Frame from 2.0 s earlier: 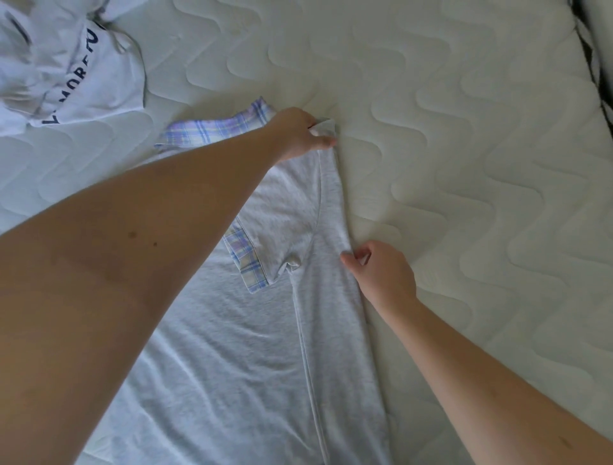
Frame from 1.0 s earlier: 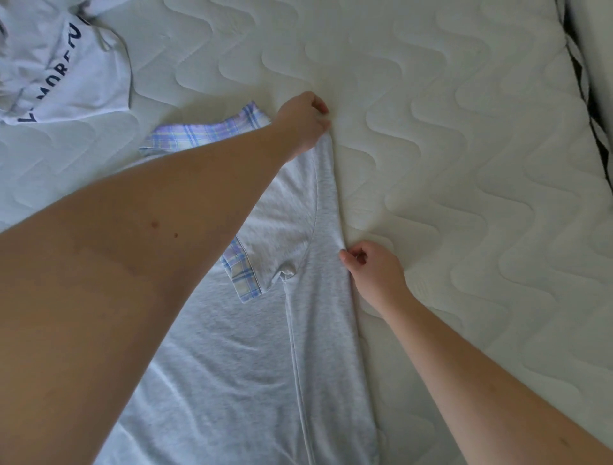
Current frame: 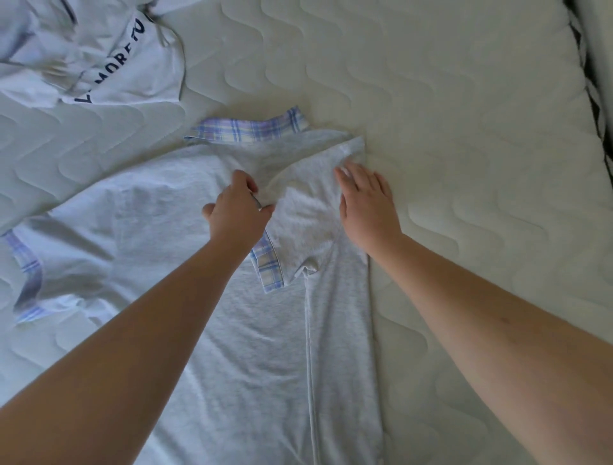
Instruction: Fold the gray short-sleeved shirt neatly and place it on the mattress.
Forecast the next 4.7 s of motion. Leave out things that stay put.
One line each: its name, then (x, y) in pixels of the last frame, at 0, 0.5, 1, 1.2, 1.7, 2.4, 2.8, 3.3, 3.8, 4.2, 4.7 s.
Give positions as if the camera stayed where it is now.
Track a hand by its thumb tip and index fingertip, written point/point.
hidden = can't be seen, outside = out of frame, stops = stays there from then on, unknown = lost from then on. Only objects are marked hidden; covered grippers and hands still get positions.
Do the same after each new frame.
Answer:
gray short-sleeved shirt with plaid trim: (251, 302) (252, 300) (241, 301) (239, 298) (240, 296) (239, 294) (238, 297) (245, 295) (246, 311) (244, 319) (245, 332)
left hand: (271, 202)/(254, 190) (308, 235)/(323, 219) (313, 258)/(297, 232) (304, 254)/(290, 244) (325, 264)/(323, 230) (343, 270)/(341, 233) (310, 267)/(306, 234) (320, 346)/(319, 308) (327, 422)/(327, 424) outside/(327, 459) outside
right hand: (346, 195)/(340, 169) (355, 183)/(338, 168) (348, 205)/(357, 221) (347, 195)/(349, 203) (338, 161)/(344, 157) (370, 147)/(371, 155) (329, 279)/(334, 247) (345, 334)/(346, 300) (356, 415)/(362, 417) outside outside

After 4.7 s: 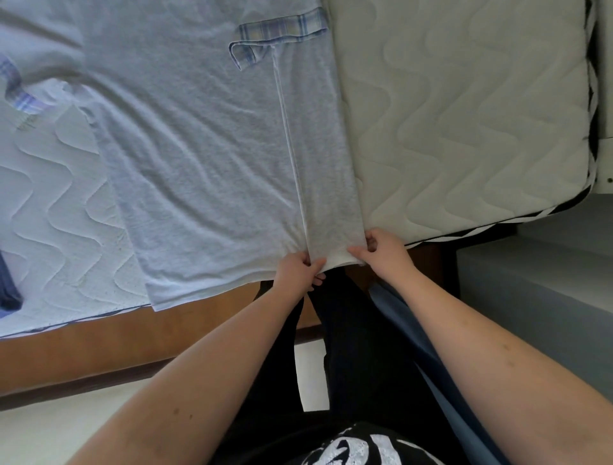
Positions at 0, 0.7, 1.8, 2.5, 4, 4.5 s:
gray short-sleeved shirt with plaid trim: (222, 82) (213, 73) (198, 84) (182, 62) (234, 82) (231, 77)
left hand: (322, 258)/(319, 263) (253, 208)/(249, 201) (7, 66)/(13, 90) outside/(0, 3) outside outside
right hand: (349, 247)/(357, 246) (308, 198)/(307, 192) (89, 4)/outside outside outside outside

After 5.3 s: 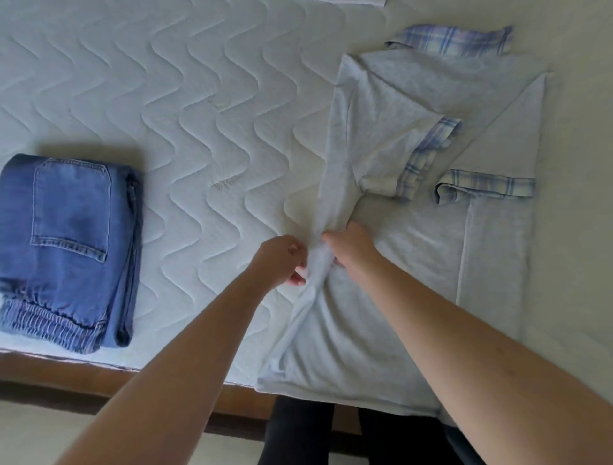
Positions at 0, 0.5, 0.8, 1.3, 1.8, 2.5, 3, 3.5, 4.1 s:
gray short-sleeved shirt with plaid trim: (421, 216) (421, 224) (425, 227) (426, 233) (428, 228) (430, 231) (431, 229) (432, 225) (430, 219)
left hand: (299, 256)/(304, 257) (326, 289)/(318, 287) (324, 306)/(317, 312) (308, 369)/(305, 353) (327, 376)/(318, 359) (343, 434)/(316, 366) (302, 416)/(306, 366) (325, 302)/(323, 283) (324, 248)/(320, 252)
right hand: (320, 233)/(327, 236) (336, 272)/(334, 271) (347, 268)/(340, 277) (330, 306)/(331, 298) (355, 348)/(361, 340) (346, 379)/(342, 380) (355, 398)/(364, 414) (369, 256)/(375, 248) (369, 217)/(378, 240)

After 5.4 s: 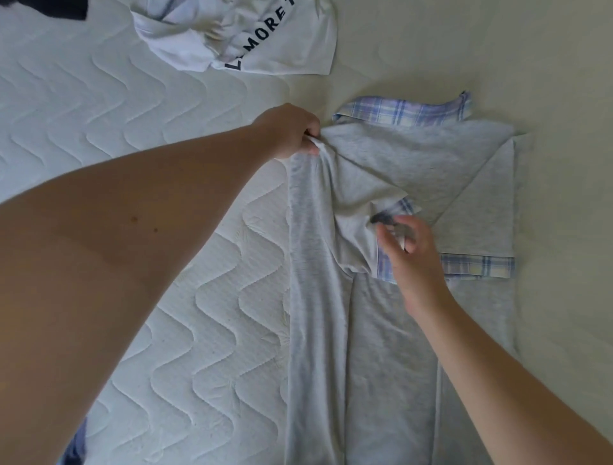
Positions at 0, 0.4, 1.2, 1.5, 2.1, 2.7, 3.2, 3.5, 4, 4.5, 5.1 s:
gray short-sleeved shirt with plaid trim: (402, 292) (400, 292) (399, 295) (399, 295) (396, 296) (399, 299) (397, 302) (397, 312) (398, 314) (398, 323) (400, 384)
left hand: (318, 148)/(314, 137) (302, 148)/(300, 141) (303, 144)/(282, 142) (300, 156)/(290, 150) (296, 133)/(276, 130) (295, 243)/(297, 241) (298, 281)/(309, 286) (307, 313)/(310, 306) (312, 420)/(310, 404) outside outside
right hand: (377, 225)/(388, 216) (389, 226)/(387, 203) (392, 218)/(395, 196) (372, 225)/(375, 212) (372, 250)/(374, 249) (337, 279)/(348, 306) (312, 329)/(308, 313) (307, 386)/(296, 374) outside/(307, 462) outside outside

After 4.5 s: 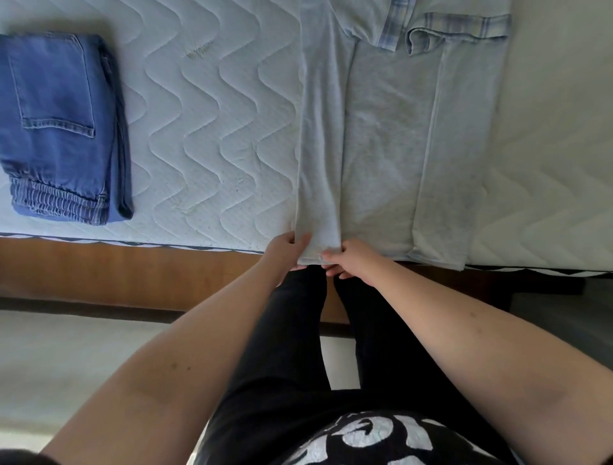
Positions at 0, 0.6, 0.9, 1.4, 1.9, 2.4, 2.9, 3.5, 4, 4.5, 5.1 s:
left hand: (309, 234)/(310, 239) (312, 256)/(303, 249) (299, 254)/(296, 250) (287, 263)/(288, 261) (304, 166)/(298, 164) (302, 118)/(298, 122) (304, 52)/(296, 46) outside outside outside outside
right hand: (320, 253)/(324, 253) (326, 229)/(320, 226) (333, 225)/(328, 223) (323, 252)/(330, 258) (338, 159)/(343, 169) (340, 119)/(347, 130) (353, 58)/(363, 77) outside outside (357, 36)/(345, 12) outside/(381, 8)

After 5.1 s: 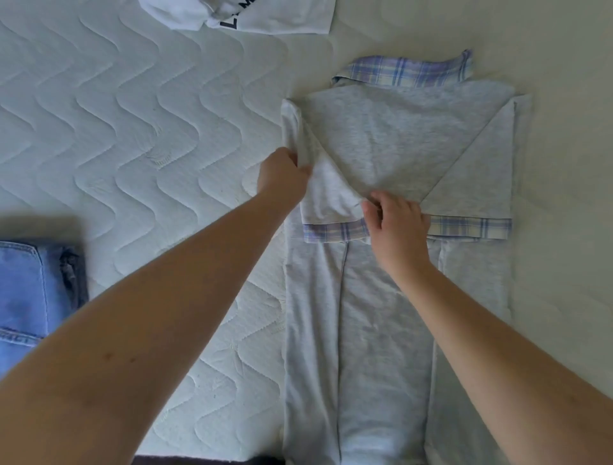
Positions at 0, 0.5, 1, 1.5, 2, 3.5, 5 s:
gray short-sleeved shirt with plaid trim: (395, 259) (394, 260) (394, 261) (395, 265) (397, 275) (402, 287) (404, 282)
left hand: (308, 162)/(297, 163) (303, 173)/(281, 173) (299, 203)/(288, 204) (311, 291)/(300, 291) (327, 388)/(307, 374) (329, 343)/(324, 339) (293, 342)/(286, 337)
right hand: (365, 202)/(371, 200) (356, 216)/(386, 207) (362, 226)/(376, 211) (461, 309)/(500, 288) (462, 407)/(470, 390) (339, 391)/(340, 392) (356, 401)/(359, 392)

